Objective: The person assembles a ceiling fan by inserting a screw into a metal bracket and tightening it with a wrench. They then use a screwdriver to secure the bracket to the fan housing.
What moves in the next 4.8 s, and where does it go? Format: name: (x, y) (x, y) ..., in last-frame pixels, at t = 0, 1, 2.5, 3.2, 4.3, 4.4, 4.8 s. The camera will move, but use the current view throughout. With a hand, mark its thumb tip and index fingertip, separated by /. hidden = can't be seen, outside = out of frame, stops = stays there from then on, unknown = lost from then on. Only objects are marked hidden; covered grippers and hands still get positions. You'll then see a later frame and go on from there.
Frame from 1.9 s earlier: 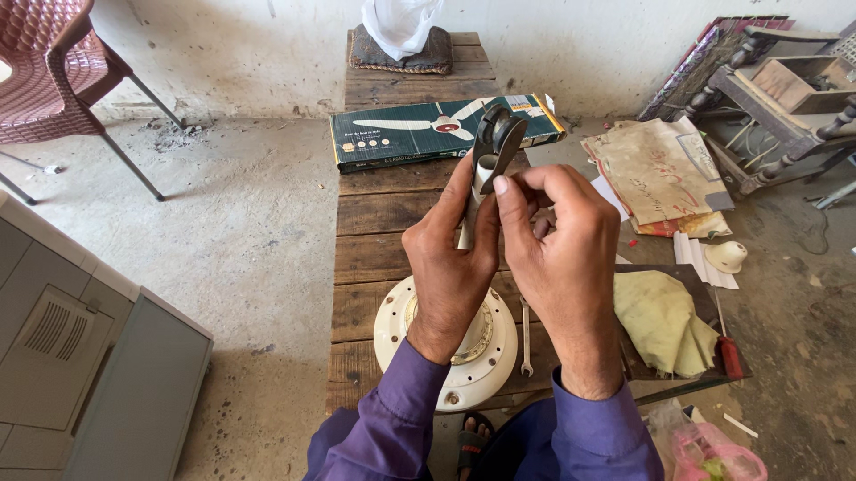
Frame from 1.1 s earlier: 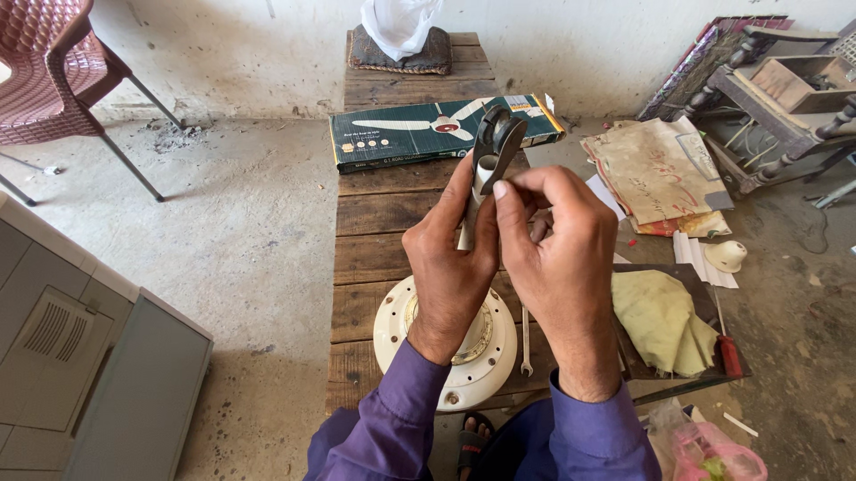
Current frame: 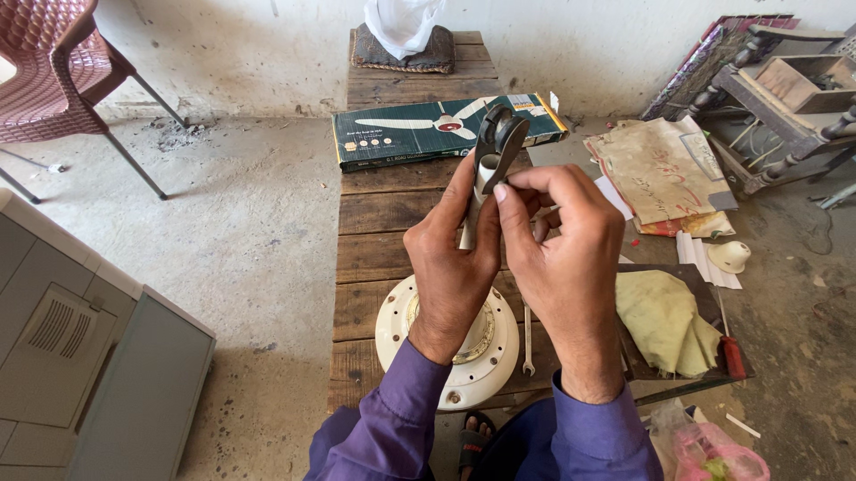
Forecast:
metal shackle bracket on white downrod: (495, 152) (494, 152) (495, 150) (499, 146) (477, 156) (473, 157) (484, 156)
left hand: (493, 198)/(470, 148) (486, 197)/(468, 144) (494, 193)/(454, 134) (495, 203)/(478, 162) (491, 226)/(457, 169) (493, 224)/(455, 161) (485, 200)/(456, 139)
right hand: (500, 187)/(516, 184) (500, 187)/(517, 183) (501, 185)/(517, 180) (509, 173)/(516, 187) (481, 189)/(483, 157) (481, 193)/(479, 158) (493, 189)/(482, 160)

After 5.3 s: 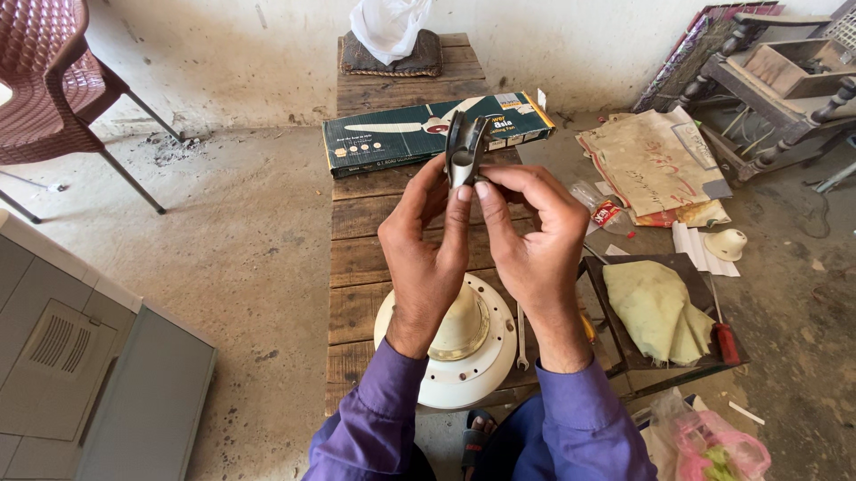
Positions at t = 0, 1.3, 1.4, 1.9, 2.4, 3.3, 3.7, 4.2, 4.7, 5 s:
small metal nut: hidden hidden hidden hidden (518, 177) (499, 173) (495, 176) (488, 175) stops
right hand: (482, 184)/(484, 170) (524, 269)/(527, 267) (530, 275)/(537, 270) (531, 258)/(536, 259) (521, 189)/(528, 172) (503, 178)/(507, 157) (503, 178)/(504, 164) (488, 188)/(498, 159) (481, 191)/(489, 166) (483, 194)/(489, 166)

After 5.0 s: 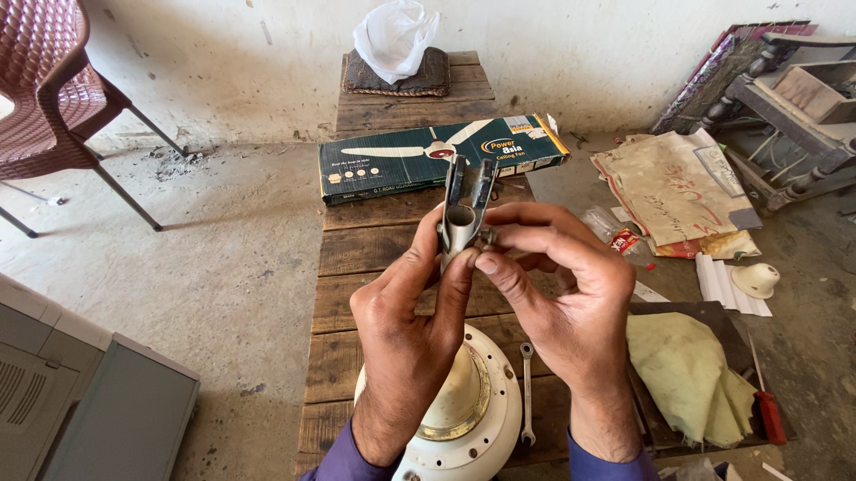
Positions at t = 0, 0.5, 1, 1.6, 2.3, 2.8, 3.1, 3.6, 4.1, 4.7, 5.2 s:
right hand: (483, 258)/(491, 224) (481, 253)/(492, 219) (493, 253)/(508, 211) (504, 236)/(510, 222) (506, 248)/(520, 214) (504, 248)/(515, 220) (501, 244)/(508, 219) (503, 248)/(517, 219) (500, 242)/(512, 223) (499, 235)/(504, 223) (505, 236)/(510, 224)

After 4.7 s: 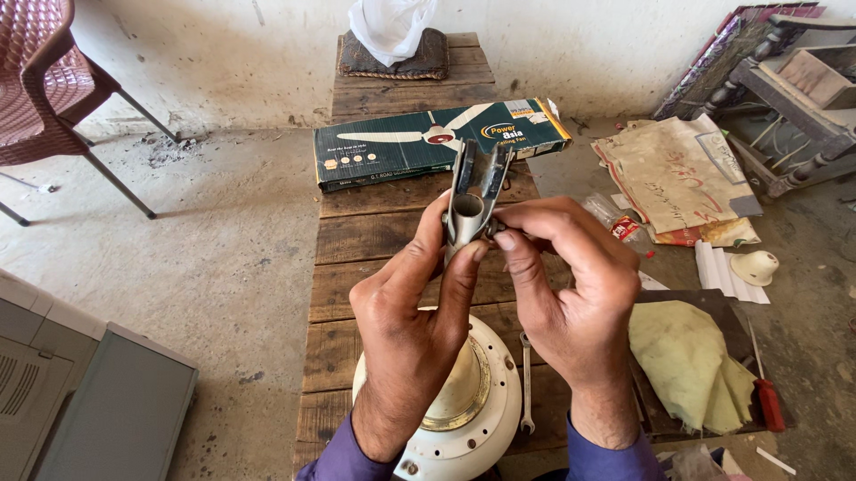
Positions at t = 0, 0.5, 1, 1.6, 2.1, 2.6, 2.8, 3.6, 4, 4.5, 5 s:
metal shackle bracket on white downrod: (472, 196) (475, 196) (479, 200) (484, 200) (488, 199) (484, 202) (481, 202) (487, 205) (483, 202) (491, 201) (493, 205)
small metal bolt: (445, 218) (449, 217) (452, 220) (454, 221) (459, 219) (456, 221) (454, 220) (458, 225) (456, 221) (460, 221) (464, 225)
left hand: (477, 246)/(447, 187) (480, 245)/(450, 186) (483, 250)/(454, 190) (485, 250)/(456, 191) (481, 251)/(459, 190) (480, 254)/(457, 194) (476, 251)/(453, 193) (478, 254)/(458, 193) (476, 251)/(455, 193) (480, 253)/(460, 192) (483, 258)/(464, 198)
right hand: (500, 224)/(505, 212) (506, 225)/(511, 213) (505, 221)/(510, 208) (507, 224)/(499, 209) (503, 222)/(494, 213) (492, 223)/(492, 222) (492, 225)/(492, 227) (490, 224)/(497, 217) (488, 226)/(498, 218) (501, 227)/(499, 227) (505, 224)/(498, 232)

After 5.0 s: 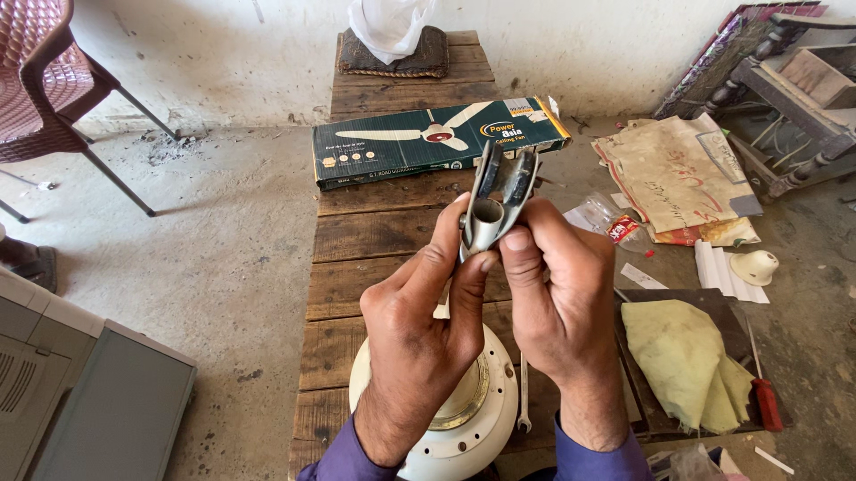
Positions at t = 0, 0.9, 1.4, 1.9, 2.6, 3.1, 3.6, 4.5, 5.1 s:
right hand: (504, 221)/(498, 229) (494, 218)/(494, 212) (491, 222)/(494, 218) (497, 221)/(492, 220) (492, 223)/(500, 208) (490, 229)/(498, 215) (503, 232)/(500, 219) (497, 230)/(488, 224) (499, 222)/(484, 229)

